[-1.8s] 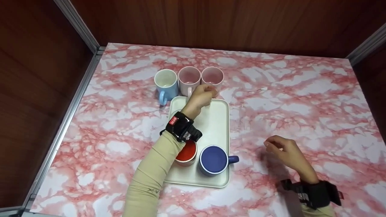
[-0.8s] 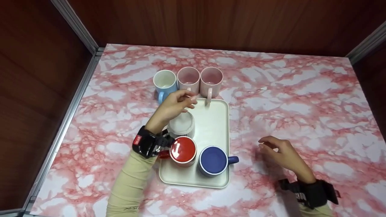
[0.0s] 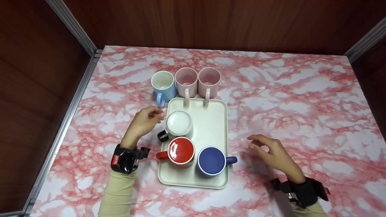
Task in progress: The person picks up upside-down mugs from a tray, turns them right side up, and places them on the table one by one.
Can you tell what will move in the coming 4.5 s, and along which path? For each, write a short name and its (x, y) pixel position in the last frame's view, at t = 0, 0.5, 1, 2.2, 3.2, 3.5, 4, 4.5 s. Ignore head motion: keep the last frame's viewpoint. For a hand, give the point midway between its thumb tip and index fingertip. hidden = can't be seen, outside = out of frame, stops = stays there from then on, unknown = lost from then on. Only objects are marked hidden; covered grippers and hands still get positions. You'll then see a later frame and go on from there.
white ribbed mug with black handle: (180, 126) (180, 126) (180, 126) (180, 125) (178, 115) (181, 109) (198, 109) (211, 113)
left hand: (167, 112) (167, 130) (170, 135) (168, 129) (165, 120) (168, 115) (182, 117) (193, 119)
right hand: (252, 141) (240, 141) (230, 140) (229, 140) (257, 137) (258, 138) (250, 139) (233, 142)

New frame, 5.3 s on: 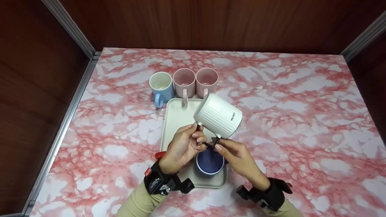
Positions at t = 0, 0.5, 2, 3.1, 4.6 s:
white ribbed mug with black handle: (218, 115) (220, 116) (228, 112) (248, 95) (237, 88)
left hand: (202, 124) (208, 127) (219, 129) (171, 119) (150, 130)
right hand: (218, 142) (223, 138) (239, 136) (257, 115) (242, 97)

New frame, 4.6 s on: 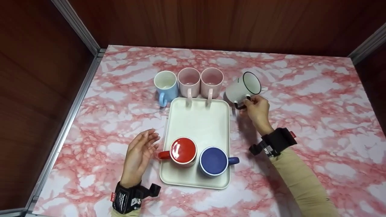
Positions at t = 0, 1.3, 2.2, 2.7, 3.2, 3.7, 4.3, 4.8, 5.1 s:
white ribbed mug with black handle: (243, 89) (235, 85) stops
left hand: (154, 130) (153, 132) (164, 122) (176, 118) (187, 119) (190, 119) (192, 120) (197, 121) (200, 121)
right hand: (248, 98) (238, 96) (240, 95) (242, 108) (236, 141) (235, 161) (235, 162) (236, 157) (239, 154)

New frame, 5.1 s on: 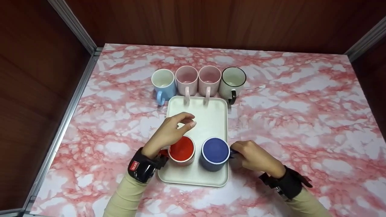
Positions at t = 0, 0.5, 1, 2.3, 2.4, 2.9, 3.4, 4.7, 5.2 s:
dark blue mug: (215, 154) (218, 144) (223, 125) (236, 111) (236, 111) (240, 111) (241, 112) (252, 108) (253, 101)
left hand: (197, 119) (202, 121) (211, 126) (230, 133) (230, 130) (236, 126) (236, 126) (253, 118) (254, 111)
right hand: (237, 152) (239, 146) (240, 136) (244, 128) (245, 128) (246, 126) (246, 129) (266, 137) (267, 138)

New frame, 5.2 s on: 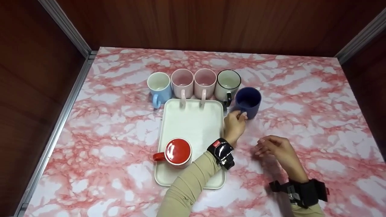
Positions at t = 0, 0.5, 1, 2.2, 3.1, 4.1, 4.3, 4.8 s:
dark blue mug: (248, 103) (248, 99) (249, 92) (251, 87) stops
left hand: (249, 113) (251, 108) (252, 102) (253, 102) (261, 132) (194, 128) (181, 130) (172, 141)
right hand: (263, 139) (262, 139) (261, 139) (265, 136) (261, 134) (239, 148) (235, 149) (233, 144)

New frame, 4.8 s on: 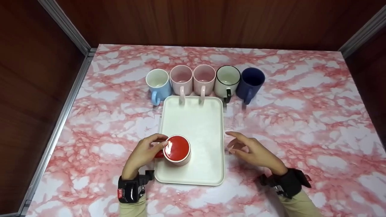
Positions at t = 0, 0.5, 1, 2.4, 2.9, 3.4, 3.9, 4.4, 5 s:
red mug: (177, 151) (177, 151) (177, 151) (182, 144) (189, 138) (197, 131) (206, 127) (212, 126) (222, 127)
left hand: (171, 138) (167, 146) (166, 149) (170, 146) (177, 141) (183, 137) (191, 135) (199, 136) (208, 137)
right hand: (232, 141) (228, 144) (228, 143) (222, 146) (219, 151) (214, 156) (208, 152) (207, 145) (216, 145)

